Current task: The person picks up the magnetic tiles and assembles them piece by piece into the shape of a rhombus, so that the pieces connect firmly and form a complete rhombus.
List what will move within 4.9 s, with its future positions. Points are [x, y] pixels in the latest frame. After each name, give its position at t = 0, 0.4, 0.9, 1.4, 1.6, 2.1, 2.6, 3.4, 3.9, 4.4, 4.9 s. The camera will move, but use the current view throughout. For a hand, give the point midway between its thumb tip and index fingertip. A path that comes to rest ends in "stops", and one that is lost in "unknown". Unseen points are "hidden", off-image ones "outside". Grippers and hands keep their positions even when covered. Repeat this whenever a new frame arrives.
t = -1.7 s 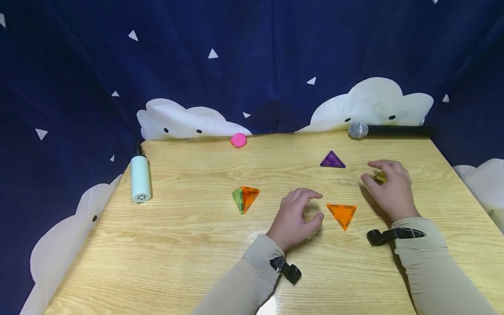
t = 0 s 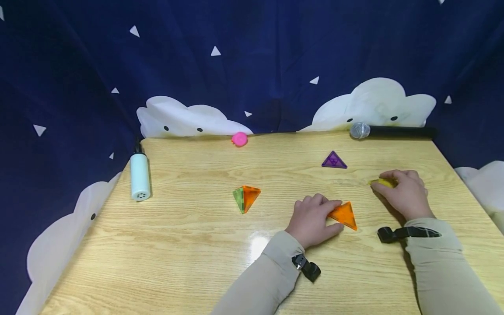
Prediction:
orange triangular magnetic tile: [345, 215] [343, 218] [342, 222] stops
yellow triangular magnetic tile: [385, 182] [387, 182] [385, 186] [385, 191] [381, 194] [376, 198] [373, 199] [366, 206] [361, 210] [360, 212] [358, 213]
right hand: [379, 180] [379, 180] [379, 181] [382, 181] [379, 183] [374, 191] [370, 192] [362, 198] [359, 202] [357, 205] [356, 206]

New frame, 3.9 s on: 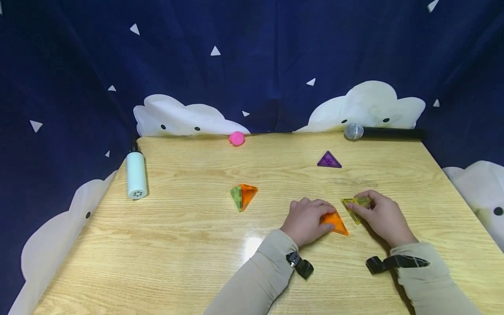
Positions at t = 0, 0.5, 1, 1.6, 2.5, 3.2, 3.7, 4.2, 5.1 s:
right hand: [353, 200] [351, 202] [350, 204] [348, 206] [350, 206] [357, 219] stops

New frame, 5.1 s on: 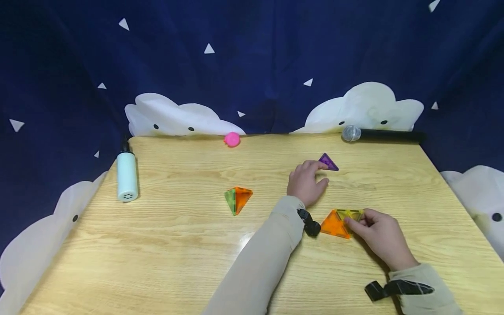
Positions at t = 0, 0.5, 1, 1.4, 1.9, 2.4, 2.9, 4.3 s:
purple triangular magnetic tile: [327, 163] [326, 163] [328, 164] [330, 165] [329, 168] [331, 174] [327, 178] [314, 189]
left hand: [330, 172] [325, 163] [327, 160] [333, 162] [329, 165] [332, 169] [329, 171] [315, 188]

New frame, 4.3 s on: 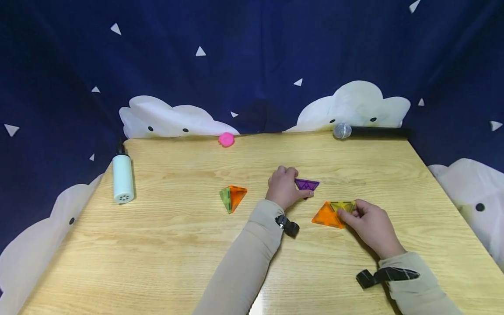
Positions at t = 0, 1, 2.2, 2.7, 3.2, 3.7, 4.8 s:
purple triangular magnetic tile: [306, 186] [303, 196] [309, 203] [311, 205] [315, 201] [316, 202] [320, 207]
left hand: [308, 184] [304, 196] [309, 200] [311, 201] [316, 201] [316, 213] [323, 213]
right hand: [348, 214] [348, 215] [347, 215] [346, 215] [346, 214] [343, 217] [339, 219]

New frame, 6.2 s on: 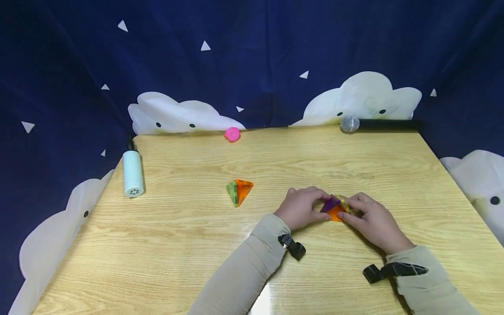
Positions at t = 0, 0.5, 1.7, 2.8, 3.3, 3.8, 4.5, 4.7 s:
orange triangular magnetic tile: [335, 214] [335, 210] [331, 210] [335, 211] [330, 207] [327, 209] [325, 212] [322, 212]
yellow triangular magnetic tile: [343, 203] [344, 199] [339, 200] [343, 202] [340, 202] [338, 208] [339, 212] [336, 213]
left hand: [333, 207] [332, 203] [331, 202] [335, 203] [329, 199] [325, 194] [295, 169] [282, 164]

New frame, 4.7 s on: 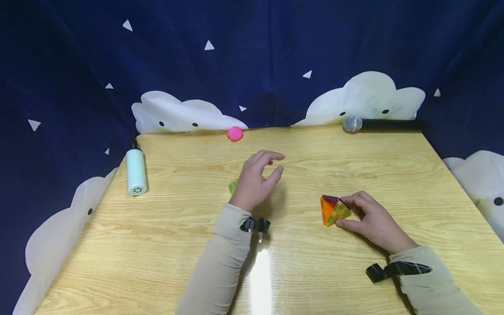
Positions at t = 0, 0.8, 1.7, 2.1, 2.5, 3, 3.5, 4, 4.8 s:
green and orange magnetic tile pyramid: [234, 187] [234, 187] [247, 193] [253, 194] [253, 194] [266, 197] [266, 198] [266, 198] [273, 199]
orange triangular magnetic tile: [326, 210] [306, 203] [306, 203] [306, 203] [306, 203] [306, 203] [306, 203] [291, 198] [280, 198]
yellow triangular magnetic tile: [339, 212] [316, 207] [316, 207] [316, 207] [316, 207] [316, 207] [316, 207] [300, 201] [289, 201]
purple triangular magnetic tile: [332, 199] [315, 195] [315, 195] [315, 195] [315, 195] [315, 195] [315, 195] [298, 189] [286, 189]
left hand: [285, 163] [237, 175] [236, 195] [241, 194] [250, 196] [248, 201] [263, 198] stops
right hand: [339, 212] [343, 215] [342, 215] [341, 213] [330, 208] [331, 211] [321, 203] [309, 201] [311, 201]

